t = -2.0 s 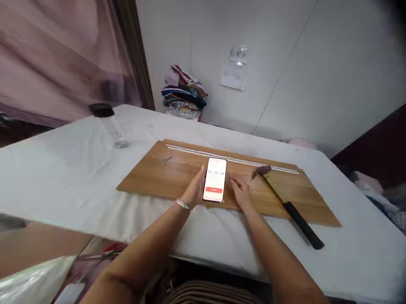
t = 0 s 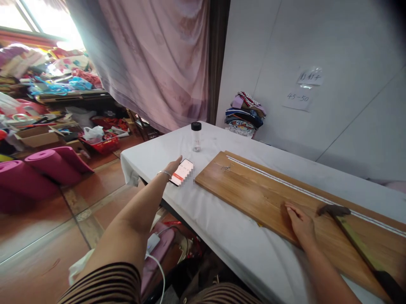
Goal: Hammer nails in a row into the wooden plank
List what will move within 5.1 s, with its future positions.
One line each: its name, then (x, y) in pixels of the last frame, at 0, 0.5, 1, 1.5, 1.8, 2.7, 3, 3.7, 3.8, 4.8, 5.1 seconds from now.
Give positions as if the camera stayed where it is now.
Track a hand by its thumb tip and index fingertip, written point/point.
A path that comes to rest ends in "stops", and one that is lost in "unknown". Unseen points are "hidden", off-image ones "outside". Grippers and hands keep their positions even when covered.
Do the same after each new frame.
smartphone: (182, 172) (186, 169) (188, 169) stops
left hand: (184, 156)/(182, 166) (188, 156)/(186, 165) (189, 156)/(187, 166) (192, 154)/(192, 161) (219, 166)/(219, 167) (218, 168)/(217, 169) (216, 171)/(215, 173) (223, 182)/(225, 184) (227, 185)/(230, 187) (251, 195)/(251, 197) (251, 197)/(252, 199)
right hand: (287, 208)/(284, 206) (288, 209)/(283, 208) (288, 209)/(284, 208) (286, 208)/(282, 208) (285, 206)/(281, 206) (284, 204)/(279, 203) (295, 204)/(291, 202) (309, 202)/(304, 203) (301, 200)/(295, 200) (253, 199)/(251, 199) (254, 199)/(251, 198)

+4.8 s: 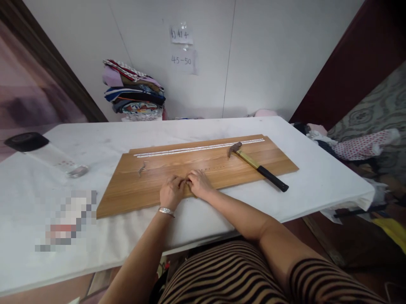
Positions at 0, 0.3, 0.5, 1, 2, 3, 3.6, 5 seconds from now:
small metal nail: hidden hidden hidden hidden hidden (190, 188) (195, 184) (186, 169)
left hand: (183, 181)/(184, 182) (183, 183)/(186, 183) (184, 184)/(187, 185) (185, 184)/(188, 184) (183, 187)/(185, 188) (190, 188)/(191, 191) (195, 187)/(195, 188) (186, 169)/(187, 172)
right hand: (187, 182)/(185, 184) (188, 182)/(185, 183) (188, 182)/(183, 181) (190, 182)/(187, 184) (187, 197)/(186, 197) (190, 190)/(192, 193) (194, 183)/(198, 192) (246, 170)/(245, 172)

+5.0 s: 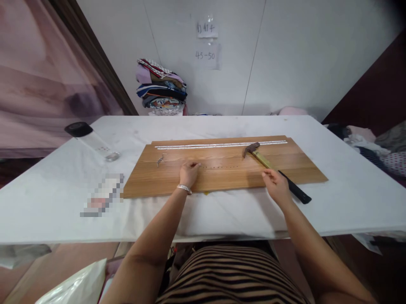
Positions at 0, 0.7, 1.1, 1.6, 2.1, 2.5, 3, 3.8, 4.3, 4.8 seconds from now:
claw hammer with yellow and black handle: (275, 171) (275, 172) (269, 179) (265, 183) (234, 192) (230, 191) stops
left hand: (199, 164)/(200, 167) (201, 165)/(203, 166) (203, 166)/(205, 167) (203, 167)/(205, 166) (204, 166)/(206, 167) (204, 167)/(207, 167) (204, 166)/(207, 167) (204, 166)/(207, 167) (203, 167)/(206, 165) (187, 169)/(188, 167)
right hand: (261, 173)/(260, 175) (274, 175)/(273, 169) (264, 179)/(263, 173) (259, 181)/(261, 181) (222, 189)/(227, 188) (217, 188)/(217, 172) stops

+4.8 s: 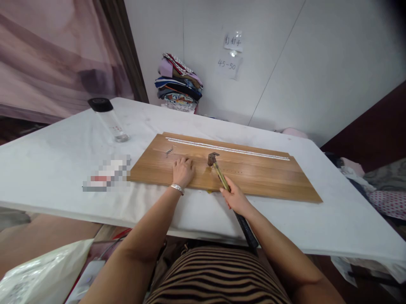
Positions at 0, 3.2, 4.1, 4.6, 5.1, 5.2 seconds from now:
claw hammer with yellow and black handle: (230, 192) hidden hidden (187, 194) stops
left hand: (192, 165)/(193, 164) (193, 165)/(194, 164) (203, 165)/(204, 165) (202, 158)/(198, 162) (209, 161)/(203, 166) (210, 161)/(204, 166)

